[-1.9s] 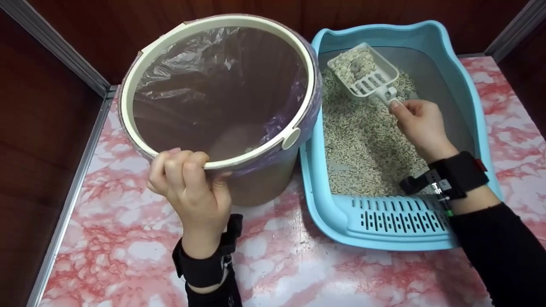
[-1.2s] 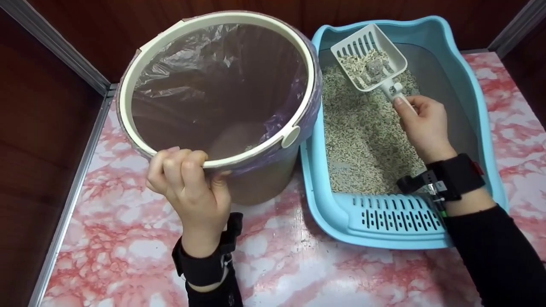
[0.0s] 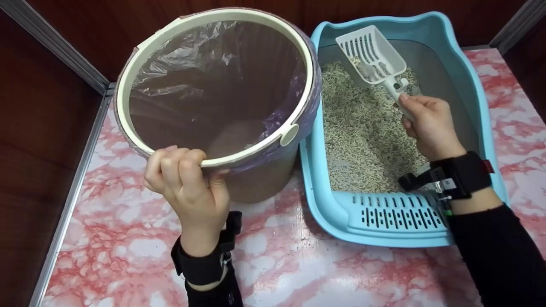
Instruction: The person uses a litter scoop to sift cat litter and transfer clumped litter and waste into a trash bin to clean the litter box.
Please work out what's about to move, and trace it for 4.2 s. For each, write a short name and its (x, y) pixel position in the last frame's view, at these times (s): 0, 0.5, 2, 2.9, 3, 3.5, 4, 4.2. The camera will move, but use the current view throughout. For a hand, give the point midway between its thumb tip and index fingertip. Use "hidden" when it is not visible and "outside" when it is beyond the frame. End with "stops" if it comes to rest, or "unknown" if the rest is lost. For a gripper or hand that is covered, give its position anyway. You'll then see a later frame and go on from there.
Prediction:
white slotted litter scoop: (377, 63) (376, 69) (378, 68) (374, 74) stops

